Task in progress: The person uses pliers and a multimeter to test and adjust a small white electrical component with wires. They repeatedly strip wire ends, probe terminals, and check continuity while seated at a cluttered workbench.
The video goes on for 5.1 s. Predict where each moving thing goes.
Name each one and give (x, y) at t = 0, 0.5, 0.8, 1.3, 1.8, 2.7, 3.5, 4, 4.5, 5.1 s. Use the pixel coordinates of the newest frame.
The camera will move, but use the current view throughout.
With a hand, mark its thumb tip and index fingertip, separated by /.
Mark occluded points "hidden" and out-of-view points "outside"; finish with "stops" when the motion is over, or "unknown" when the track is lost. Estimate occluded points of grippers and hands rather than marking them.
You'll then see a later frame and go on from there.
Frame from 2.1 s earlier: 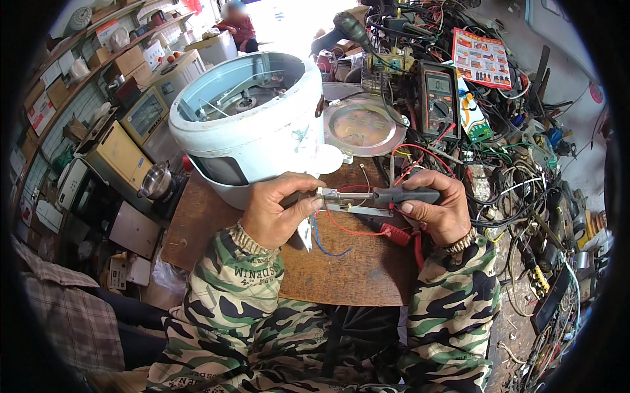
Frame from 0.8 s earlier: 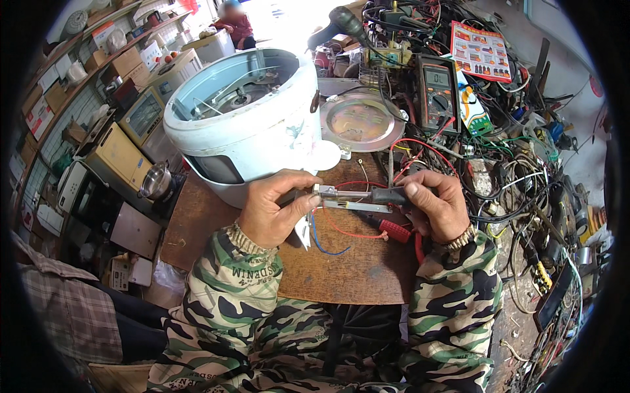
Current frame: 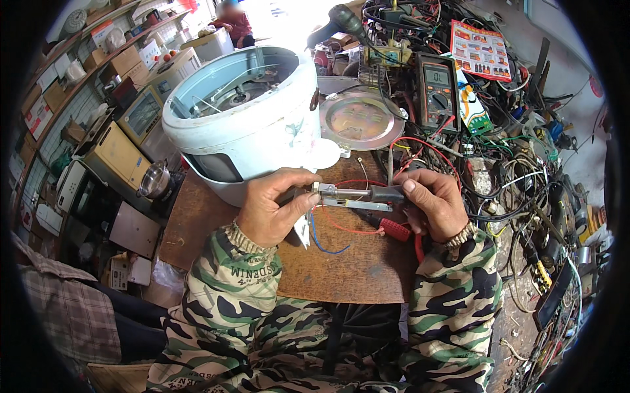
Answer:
black-handled screwdriver: (386, 194) (395, 188) (410, 171) (416, 186) (422, 200) stops
right hand: (404, 197)/(400, 178) (406, 200)/(412, 180) (420, 181)/(426, 168) (348, 195)/(349, 182) (335, 199)/(335, 188) stops

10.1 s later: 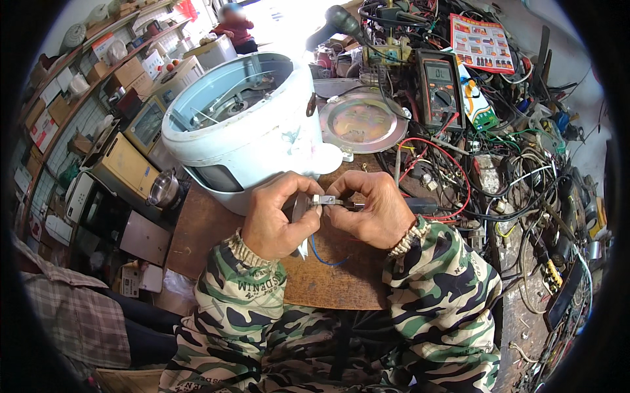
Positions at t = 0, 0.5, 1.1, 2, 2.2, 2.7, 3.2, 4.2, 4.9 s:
left hand: (316, 211)/(316, 195) (319, 209)/(320, 194) (316, 209)/(318, 193) (317, 208)/(317, 193) (316, 208)/(317, 192) (316, 206)/(316, 191) (313, 206)/(316, 191) (313, 204)/(314, 189) (305, 203)/(307, 188)
right hand: (331, 210)/(336, 200) (335, 210)/(338, 200) (334, 210)/(336, 198) (335, 208)/(336, 195) (334, 208)/(335, 195) (341, 200)/(342, 195) (369, 189)/(368, 182) (343, 205)/(340, 194) (366, 183)/(366, 175)

